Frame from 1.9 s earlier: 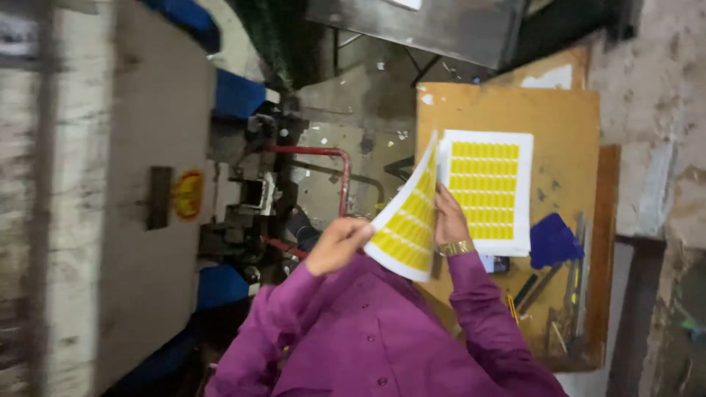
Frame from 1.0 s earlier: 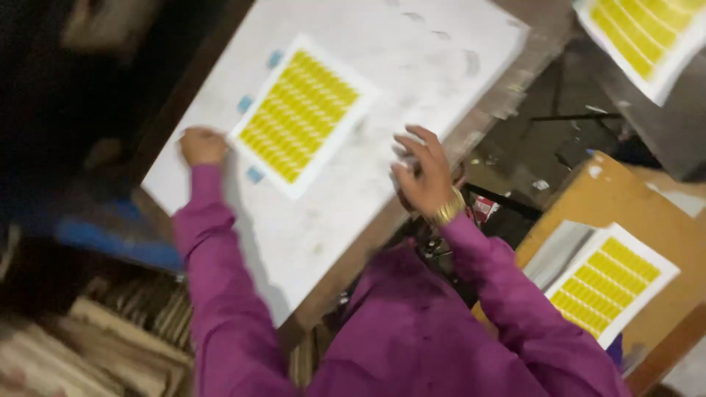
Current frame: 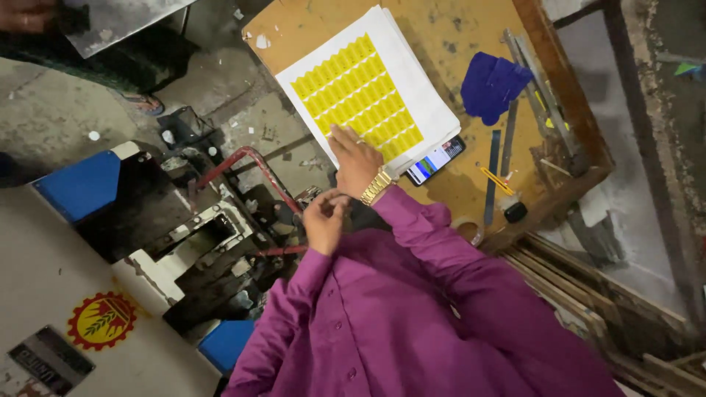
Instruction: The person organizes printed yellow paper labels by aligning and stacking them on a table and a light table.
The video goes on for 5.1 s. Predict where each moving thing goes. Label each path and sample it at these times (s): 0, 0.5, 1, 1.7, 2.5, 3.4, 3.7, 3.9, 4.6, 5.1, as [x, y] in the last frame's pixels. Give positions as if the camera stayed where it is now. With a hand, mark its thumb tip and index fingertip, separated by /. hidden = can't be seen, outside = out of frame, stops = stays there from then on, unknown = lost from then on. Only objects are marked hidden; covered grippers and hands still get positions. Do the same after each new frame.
yellow label sheet: [360, 101] [297, 178] outside hidden hidden hidden hidden hidden hidden hidden
yellow label sheet: hidden [364, 96] [364, 96] [364, 96] [353, 134] outside outside outside hidden hidden
left hand: [343, 200]/[344, 195] [267, 243]/[275, 239] outside outside [349, 206]/[352, 203] outside outside outside [278, 284]/[275, 273] [329, 224]/[336, 221]
right hand: [343, 169]/[330, 137] [325, 164]/[319, 134] [58, 356]/[20, 339] [183, 250]/[153, 231] [328, 195]/[319, 157] [11, 394]/outside outside outside [322, 224]/[315, 180] [349, 203]/[350, 167]

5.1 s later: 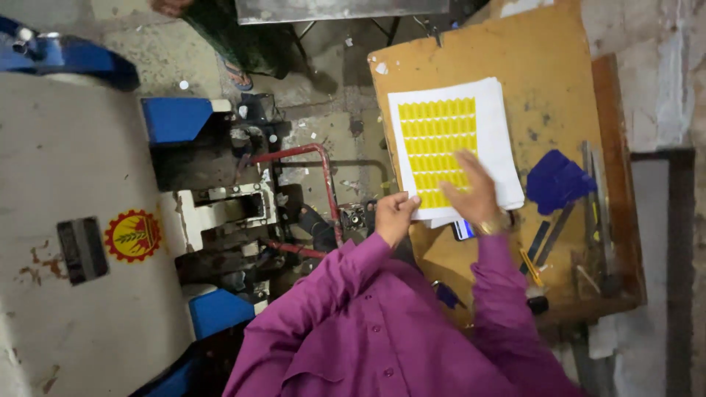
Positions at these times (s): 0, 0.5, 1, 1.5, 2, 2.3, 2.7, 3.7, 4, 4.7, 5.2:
yellow label sheet: [441, 152] [289, 213] [61, 278] outside outside outside outside outside hidden hidden hidden
yellow label sheet: hidden [440, 155] [440, 155] [440, 155] [440, 155] [375, 197] [371, 198] [120, 243] hidden hidden hidden
yellow label sheet: hidden hidden hidden hidden hidden hidden [428, 177] [428, 177] [428, 177] [364, 183] [354, 191]
left hand: [416, 199]/[421, 200] [247, 251]/[252, 249] [70, 302]/[71, 305] outside/[53, 366] [354, 256]/[344, 257] [356, 258]/[352, 265] [342, 255]/[344, 257] [74, 309]/[80, 306] [72, 357]/[79, 359] [357, 248]/[353, 255] [331, 239]/[328, 254]
right hand: [442, 185]/[454, 155] [344, 174]/[336, 153] [162, 228]/[152, 203] [231, 218]/[216, 202] [385, 298]/[381, 289] [391, 287]/[387, 281] [408, 246]/[414, 223] [171, 275]/[149, 262] [340, 279]/[335, 269] [444, 230]/[449, 221] [433, 212]/[439, 195]

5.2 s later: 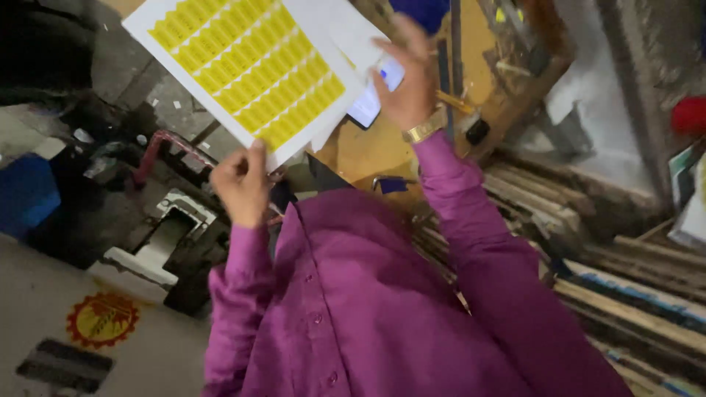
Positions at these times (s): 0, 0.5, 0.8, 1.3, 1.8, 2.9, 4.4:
yellow label sheet: [252, 64] [95, 230] [71, 238] hidden hidden [32, 326] hidden
yellow label sheet: hidden [435, 102] [435, 102] [435, 102] [435, 102] [155, 242] hidden
yellow label sheet: hidden hidden hidden hidden hidden [417, 182] [342, 176]
left hand: [254, 145]/[260, 166] [109, 289]/[111, 287] [65, 294]/[70, 297] outside [306, 214]/[295, 219] [140, 312]/[152, 302] [338, 222]/[337, 227]
right hand: [373, 70]/[374, 42] [181, 213]/[151, 194] [144, 219]/[114, 201] [288, 243]/[275, 233] [396, 183]/[390, 169] [246, 233]/[223, 195] [423, 204]/[418, 184]

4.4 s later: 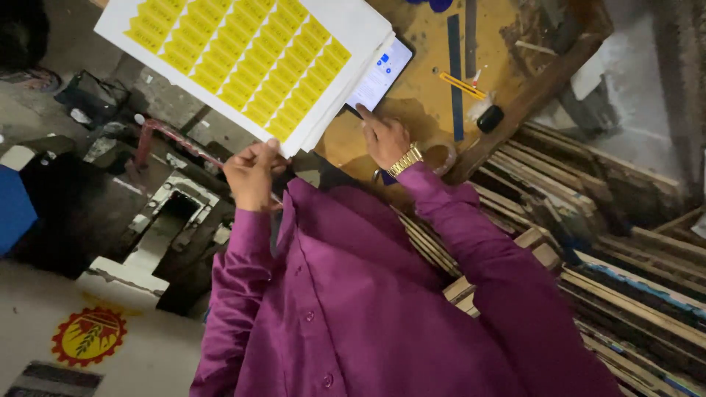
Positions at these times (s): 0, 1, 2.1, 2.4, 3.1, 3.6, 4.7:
yellow label sheet: [243, 53] [4, 173] hidden hidden hidden outside hidden
yellow label sheet: hidden [133, 139] [133, 139] [206, 109] [183, 140] outside hidden
left hand: [274, 141]/[275, 149] [53, 244]/[65, 241] [159, 388]/[173, 365] [251, 189]/[239, 187] [175, 238]/[191, 228] outside [183, 233]/[179, 226]
right hand: [368, 126]/[360, 105] [149, 143]/[130, 109] [284, 224]/[272, 212] [334, 183]/[328, 171] [273, 143]/[261, 105] outside [255, 148]/[244, 107]

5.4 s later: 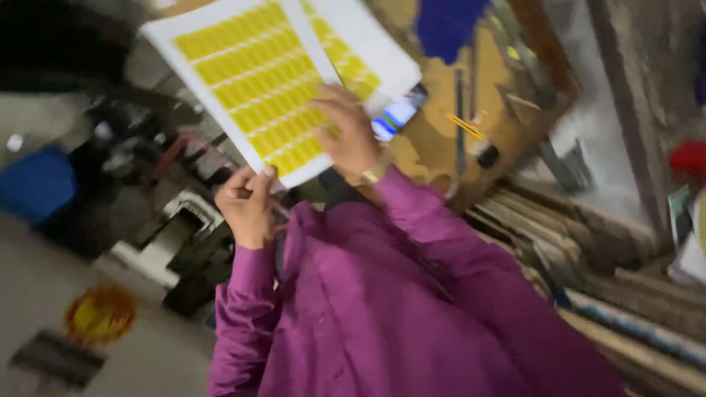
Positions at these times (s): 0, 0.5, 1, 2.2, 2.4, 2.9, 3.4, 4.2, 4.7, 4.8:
yellow label sheet: [259, 90] outside [43, 290] hidden hidden outside outside hidden hidden hidden
yellow label sheet: [353, 53] [353, 53] [353, 53] [353, 53] [51, 114] outside outside hidden hidden hidden
left hand: [267, 172]/[268, 165] [31, 352]/[39, 343] [44, 363]/[49, 365] [227, 81]/[236, 91] [162, 82]/[154, 84] outside outside [318, 171]/[321, 181] [352, 124]/[351, 122] [333, 124]/[340, 136]
right hand: [313, 132]/[305, 104] [140, 221]/[105, 191] [74, 284]/[28, 272] [230, 69]/[197, 56] [205, 73]/[195, 75] [80, 282]/[40, 270] [59, 340]/[9, 334] [353, 115]/[346, 54] [341, 115]/[330, 56] [351, 95]/[347, 35]

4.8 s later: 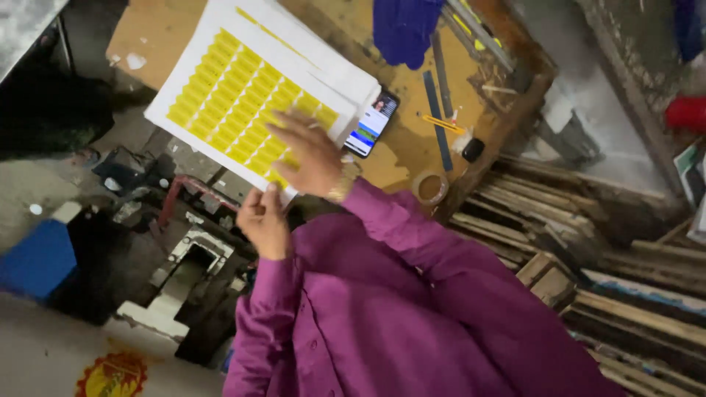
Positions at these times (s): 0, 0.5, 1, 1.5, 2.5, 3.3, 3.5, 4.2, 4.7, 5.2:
yellow label sheet: [248, 108] outside outside hidden hidden outside outside hidden hidden hidden
yellow label sheet: hidden [279, 91] [279, 91] [279, 91] [221, 93] outside outside hidden hidden hidden
yellow label sheet: hidden hidden hidden hidden hidden [277, 93] [277, 93] [277, 93] [223, 92] [193, 220]
left hand: [272, 188]/[279, 196] [90, 340]/[99, 328] outside outside [246, 168]/[248, 159] outside outside outside [273, 190]/[273, 184] [129, 331]/[138, 313]
right hand: [278, 168]/[267, 125] [169, 195]/[148, 171] [19, 316]/outside [191, 180]/[159, 159] [282, 130]/[274, 94] outside outside [252, 179]/[236, 132] [238, 176]/[214, 138] [199, 200]/[182, 171]

